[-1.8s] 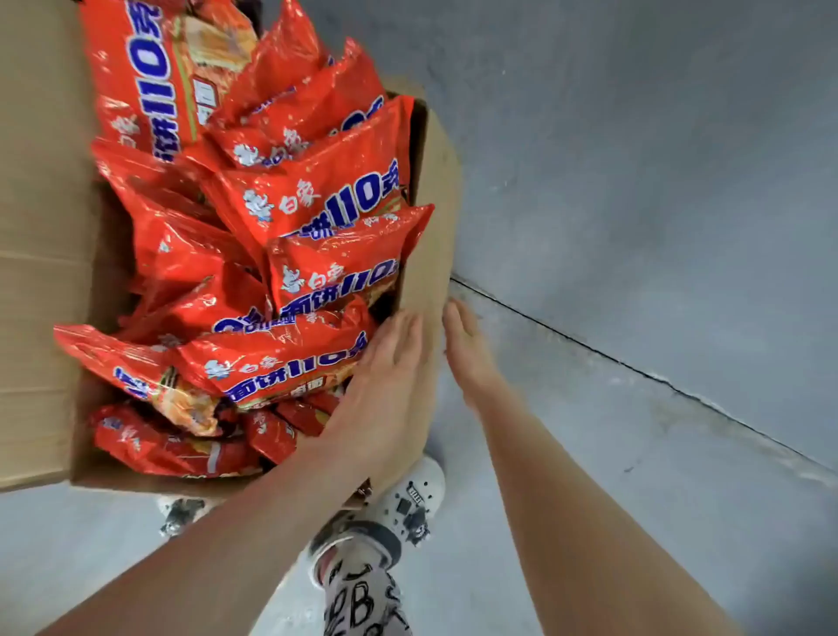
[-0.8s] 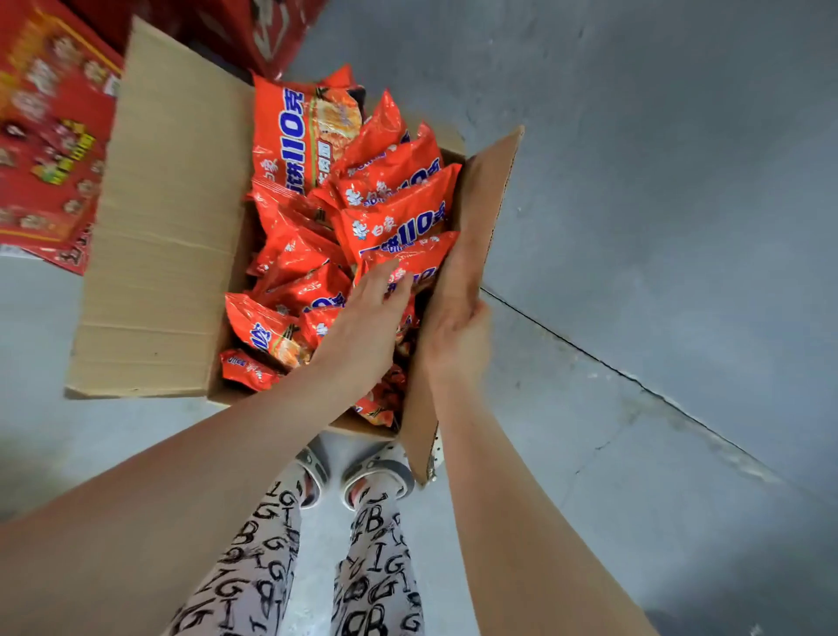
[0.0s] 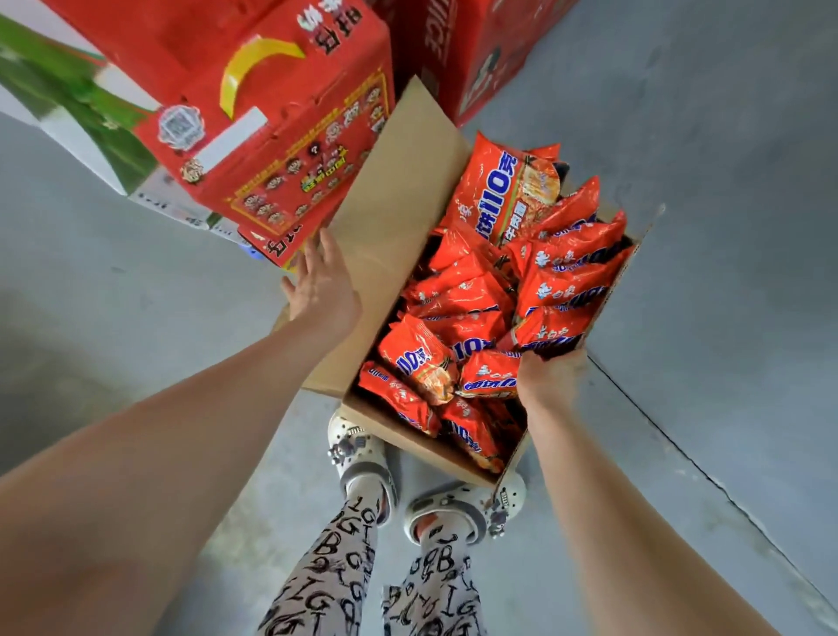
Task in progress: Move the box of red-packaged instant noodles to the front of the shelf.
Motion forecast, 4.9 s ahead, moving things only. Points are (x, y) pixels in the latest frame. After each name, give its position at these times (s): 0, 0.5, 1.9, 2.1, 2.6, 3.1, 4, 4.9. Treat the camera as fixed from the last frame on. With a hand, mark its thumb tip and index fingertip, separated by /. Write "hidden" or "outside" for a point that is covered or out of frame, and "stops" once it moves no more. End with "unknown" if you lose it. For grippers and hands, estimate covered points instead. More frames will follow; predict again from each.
open cardboard box of red noodle packets: (482, 312) (488, 310) outside hidden hidden hidden hidden hidden
left hand: (344, 297)/(320, 230) (410, 259)/(402, 249) (576, 97)/outside unknown
right hand: (535, 356)/(574, 347) (578, 344)/(592, 334) outside unknown

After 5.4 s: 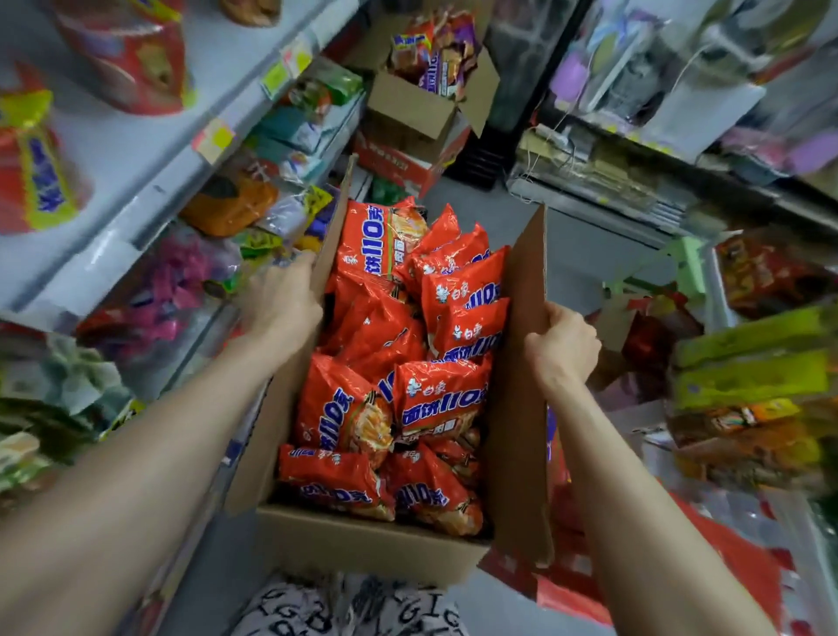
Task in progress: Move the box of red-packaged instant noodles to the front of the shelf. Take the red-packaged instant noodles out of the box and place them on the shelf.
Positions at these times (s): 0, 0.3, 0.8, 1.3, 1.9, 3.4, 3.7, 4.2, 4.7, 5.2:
open cardboard box of red noodle packets: (395, 387) (414, 271) (414, 207) (402, 212) (395, 237) (396, 260) stops
red instant noodle packet: (441, 400) (441, 400) (441, 400) (441, 400) (441, 400) (413, 256) (413, 246) (408, 181) (423, 41) outside
red instant noodle packet: (470, 332) (470, 332) (470, 332) (470, 332) (470, 332) (417, 245) (417, 231) (430, 158) (453, 46) outside
left hand: (300, 294)/(308, 260) (344, 192)/(351, 170) (368, 166)/(370, 150) (366, 185)/(366, 173) (353, 215)/(355, 201) (404, 255)/(399, 250) (408, 249)/(399, 243) (407, 182)/(393, 177) (420, 42)/(401, 21) outside
right hand: (535, 335)/(534, 308) (525, 236)/(522, 220) (484, 192)/(484, 181) (457, 205)/(459, 196) (440, 239)/(443, 234) (428, 247)/(425, 239) (427, 233)/(426, 228) (441, 160)/(441, 154) (463, 44)/(462, 30) outside

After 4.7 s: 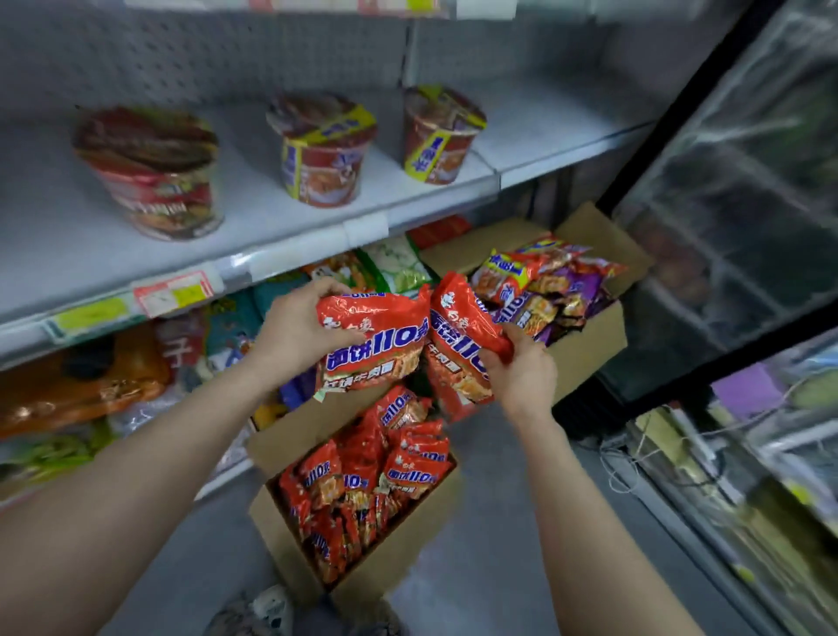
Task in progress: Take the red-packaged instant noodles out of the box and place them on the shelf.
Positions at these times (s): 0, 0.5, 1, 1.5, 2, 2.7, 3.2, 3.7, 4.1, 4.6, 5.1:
red instant noodle packet: (373, 340) (342, 193) (84, 18) hidden hidden hidden hidden hidden hidden hidden hidden
red instant noodle packet: (465, 344) (496, 210) outside hidden hidden hidden hidden hidden hidden hidden hidden
left hand: (366, 341)/(349, 300) (332, 149)/(255, 54) unknown
right hand: (482, 349)/(499, 325) (527, 205)/(540, 164) outside unknown

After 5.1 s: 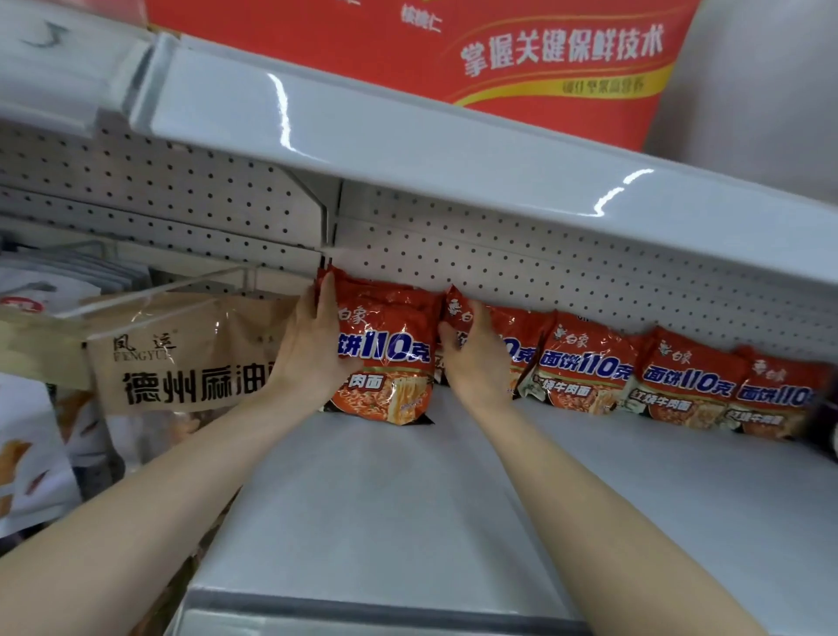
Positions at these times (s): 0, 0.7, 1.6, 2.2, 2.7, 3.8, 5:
red instant noodle packet: (380, 357) (385, 357) (368, 353) (367, 344) stops
left hand: (372, 360)/(329, 273) (386, 391)/(349, 294) (413, 410)/(395, 315) outside outside outside outside
right hand: (441, 325)/(468, 296) (442, 338)/(462, 305) (444, 413)/(482, 341) outside outside outside outside

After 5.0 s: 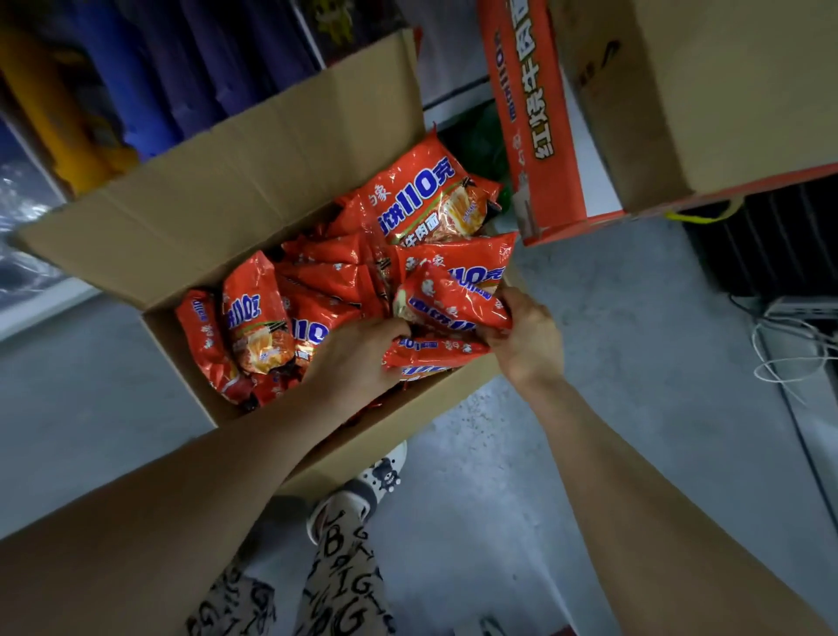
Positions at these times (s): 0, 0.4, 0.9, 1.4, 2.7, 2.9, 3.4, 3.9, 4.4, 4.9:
red instant noodle packet: (432, 355) (287, 362) hidden hidden hidden hidden hidden hidden hidden hidden
red instant noodle packet: (452, 295) (447, 330) hidden hidden hidden hidden hidden hidden hidden hidden
left hand: (403, 371)/(407, 334) (270, 391)/(257, 327) unknown
right hand: (480, 331)/(489, 297) (458, 358)/(492, 332) unknown

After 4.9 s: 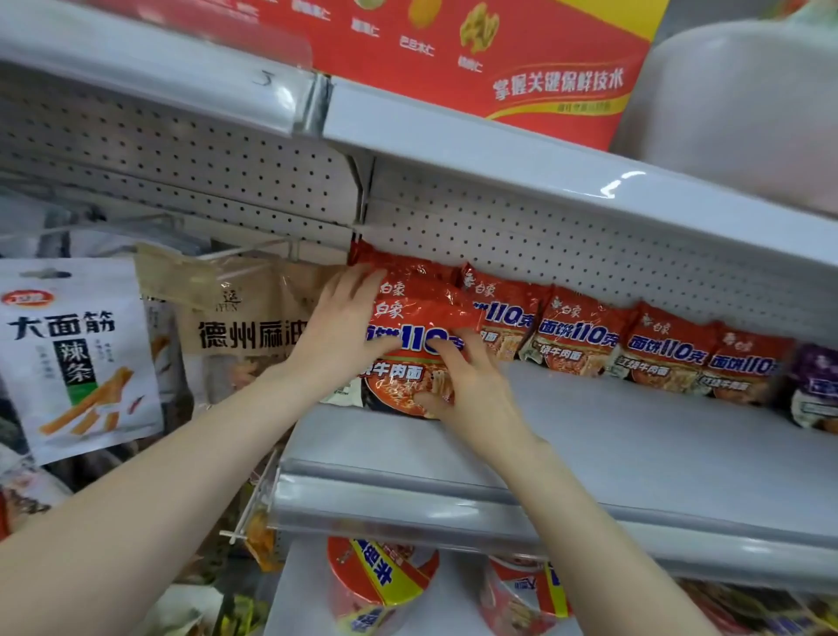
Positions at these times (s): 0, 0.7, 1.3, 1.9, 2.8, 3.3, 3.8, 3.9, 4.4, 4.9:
red instant noodle packet: (409, 351) (408, 333) (404, 327) (406, 353) hidden hidden hidden hidden hidden hidden
left hand: (403, 340)/(383, 268) (372, 398)/(401, 335) (397, 381)/(417, 321) (594, 497)/(607, 444) outside outside outside outside outside outside
right hand: (417, 396)/(432, 338) (414, 382)/(419, 317) (437, 388)/(446, 332) (668, 525)/(676, 481) outside outside outside outside outside outside

